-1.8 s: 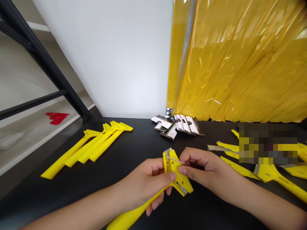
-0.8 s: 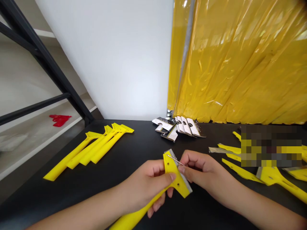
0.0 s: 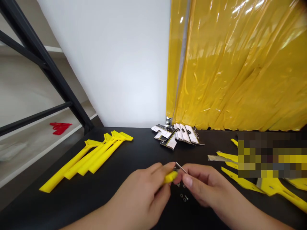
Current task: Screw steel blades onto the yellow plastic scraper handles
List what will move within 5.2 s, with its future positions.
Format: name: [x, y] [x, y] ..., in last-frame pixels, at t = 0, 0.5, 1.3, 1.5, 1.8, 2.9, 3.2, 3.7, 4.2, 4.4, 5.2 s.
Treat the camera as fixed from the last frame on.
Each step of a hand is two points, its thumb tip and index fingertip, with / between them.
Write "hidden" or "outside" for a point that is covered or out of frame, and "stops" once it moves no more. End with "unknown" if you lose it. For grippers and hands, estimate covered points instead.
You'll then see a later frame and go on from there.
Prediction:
yellow scraper with steel blade: [169, 178] [156, 183] [150, 182] [151, 183] [151, 183] [154, 187] [151, 185] [151, 182] [149, 179] [148, 180] [145, 191]
small screwdriver with red and dark handle: [188, 175] [193, 164] [192, 180] [189, 179] [186, 175] [193, 167] [198, 157] [188, 157] [189, 151] [191, 152] [201, 164]
left hand: [171, 182]/[176, 182] [172, 167]/[170, 161] [165, 157]/[161, 176] [165, 157]/[162, 176] [163, 159]/[162, 178] [165, 163]/[161, 184] [163, 161]/[160, 182] [162, 160]/[159, 181] [161, 156]/[158, 175] [160, 156]/[158, 173] [165, 158]/[161, 174]
right hand: [178, 178]/[184, 191] [181, 164]/[185, 176] [192, 180]/[185, 182] [190, 179]/[185, 182] [186, 177]/[186, 180] [186, 169]/[182, 171] [188, 150]/[179, 150] [182, 157]/[175, 150] [186, 152]/[184, 154] [188, 155]/[185, 155] [194, 154]/[204, 167]

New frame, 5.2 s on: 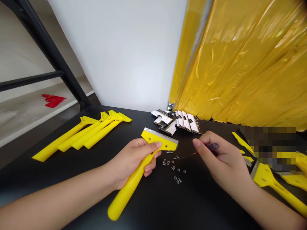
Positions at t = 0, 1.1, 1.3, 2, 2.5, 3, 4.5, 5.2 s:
yellow scraper with steel blade: [139, 171] [141, 170] [141, 170] [142, 178] [144, 181] [143, 182] [140, 182] [138, 179]
small screwdriver with red and dark handle: [201, 151] [201, 147] [202, 147] [208, 148] [203, 152] [208, 165] [192, 166] [188, 163]
small silver screw: hidden hidden hidden [177, 159] [173, 163] [172, 162] [167, 158] [164, 154]
left hand: [164, 142]/[157, 156] [164, 144]/[156, 158] [164, 144]/[157, 158] [169, 152]/[159, 164] [172, 157]/[160, 169] [172, 157]/[160, 170] [168, 159]/[159, 172] [165, 154]/[157, 167]
right hand: [195, 142]/[203, 155] [195, 140]/[203, 152] [196, 140]/[205, 152] [210, 136]/[211, 149] [203, 139]/[206, 153] [201, 159]/[206, 168] [193, 169]/[198, 175] [188, 167]/[199, 176]

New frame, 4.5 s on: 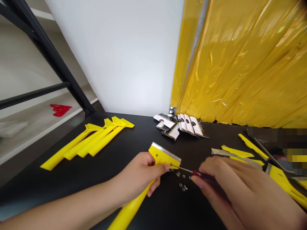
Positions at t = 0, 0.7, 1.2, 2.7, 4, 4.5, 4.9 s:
yellow scraper with steel blade: [144, 190] [142, 187] [142, 187] [141, 187] [143, 178] stops
small screwdriver with red and dark handle: [197, 173] [192, 170] [192, 172] [191, 170] [201, 143] [193, 145] [191, 151]
small silver screw: [171, 165] [167, 161] [168, 161] [167, 161] [167, 151] [167, 152] [171, 155]
left hand: [172, 165]/[163, 179] [169, 160]/[161, 173] [168, 160]/[157, 177] [168, 161]/[157, 175] [163, 150]/[162, 154] [165, 152]/[162, 154] [167, 151]/[162, 155]
right hand: [199, 176]/[204, 182] [193, 174]/[205, 183] [194, 173]/[203, 183] [192, 173]/[203, 185] [199, 145]/[198, 143] [192, 146]/[191, 146] [192, 151]/[188, 152]

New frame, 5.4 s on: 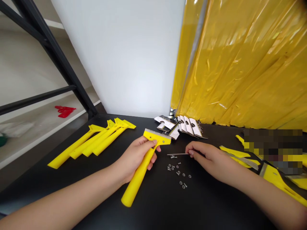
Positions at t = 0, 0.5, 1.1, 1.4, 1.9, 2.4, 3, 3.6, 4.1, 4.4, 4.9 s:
yellow scraper with steel blade: [144, 166] [145, 166] [145, 167] [146, 165] [146, 165] [145, 166] [146, 166] [158, 188] [156, 180] [156, 180] [157, 175]
small screwdriver with red and dark handle: [189, 154] [190, 152] [210, 136] [191, 134] [187, 163] [191, 173] [188, 174] [190, 155] [197, 151] stops
small silver screw: [164, 141] [164, 142] [165, 144] [165, 144] [167, 143] [167, 145] [167, 144] [186, 184] [183, 175] [184, 176] [184, 168]
left hand: [159, 140]/[157, 146] [160, 141]/[158, 146] [160, 143]/[160, 147] [160, 142]/[160, 146] [160, 142]/[161, 146] [161, 142]/[162, 146] [161, 143]/[163, 148] [179, 174]/[182, 184] [176, 165]/[174, 163] [177, 166]/[175, 162] [175, 160]/[172, 158]
right hand: [191, 152]/[188, 156] [191, 148]/[188, 153] [217, 139]/[209, 141] [191, 136]/[190, 138] [185, 159]/[173, 158] [186, 170]/[178, 173] [183, 170]/[181, 172] [175, 160]/[177, 165] [182, 152]/[181, 164] [183, 154]/[183, 167] [185, 153]/[176, 159]

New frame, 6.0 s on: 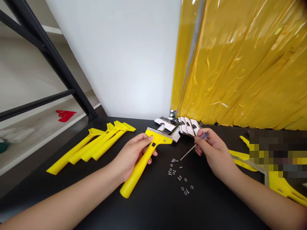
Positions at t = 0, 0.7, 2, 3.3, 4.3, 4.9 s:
yellow scraper with steel blade: [145, 160] [145, 160] [155, 194] [155, 193] [154, 176] [156, 170]
small screwdriver with red and dark handle: [197, 144] [194, 144] [194, 147] [194, 148] [196, 158] [192, 158]
small silver screw: [165, 141] [164, 141] [189, 186] [187, 183] [175, 163] [174, 161]
small silver screw: [177, 160] [177, 162] [173, 167] [172, 165] [164, 153] [165, 151]
left hand: [155, 138]/[153, 141] [154, 137]/[151, 141] [174, 170]/[177, 174] [174, 169]/[174, 172] [169, 154]/[161, 160] [169, 153]/[160, 159]
right hand: [195, 137]/[197, 137] [191, 136]/[195, 140] [195, 140]/[198, 144] [196, 140]/[198, 143] [196, 160]/[199, 159] [196, 163]/[194, 161]

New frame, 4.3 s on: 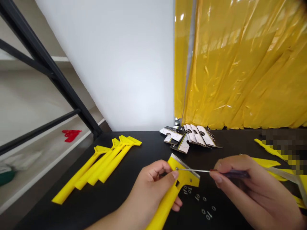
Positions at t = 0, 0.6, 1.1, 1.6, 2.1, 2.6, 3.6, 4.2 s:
yellow scraper with steel blade: [169, 198] [171, 189] [164, 199] [162, 194] [167, 189] [168, 186] [160, 193] [158, 199]
small screwdriver with red and dark handle: [214, 172] [210, 173] [205, 175] [201, 169] [204, 166] [206, 167] [202, 167] [203, 174]
small silver screw: [191, 180] [189, 177] [187, 175] [185, 170] [187, 167] [186, 167] [183, 166] [180, 167]
small silver screw: [177, 169] [177, 167] [175, 165] [175, 161] [181, 159] [183, 158] [173, 159] [171, 161]
left hand: [182, 170]/[174, 177] [182, 168]/[172, 175] [181, 167]/[173, 174] [178, 164]/[173, 169] [178, 163]/[169, 168] [180, 162]/[169, 168] [175, 161]/[171, 168] [174, 165]/[173, 172]
right hand: [214, 175]/[217, 173] [216, 179]/[214, 177] [212, 183]/[207, 176] [209, 179]/[206, 172] [210, 174]/[203, 169] [210, 174]/[203, 171] [211, 174]/[205, 171] [207, 180]/[216, 187]

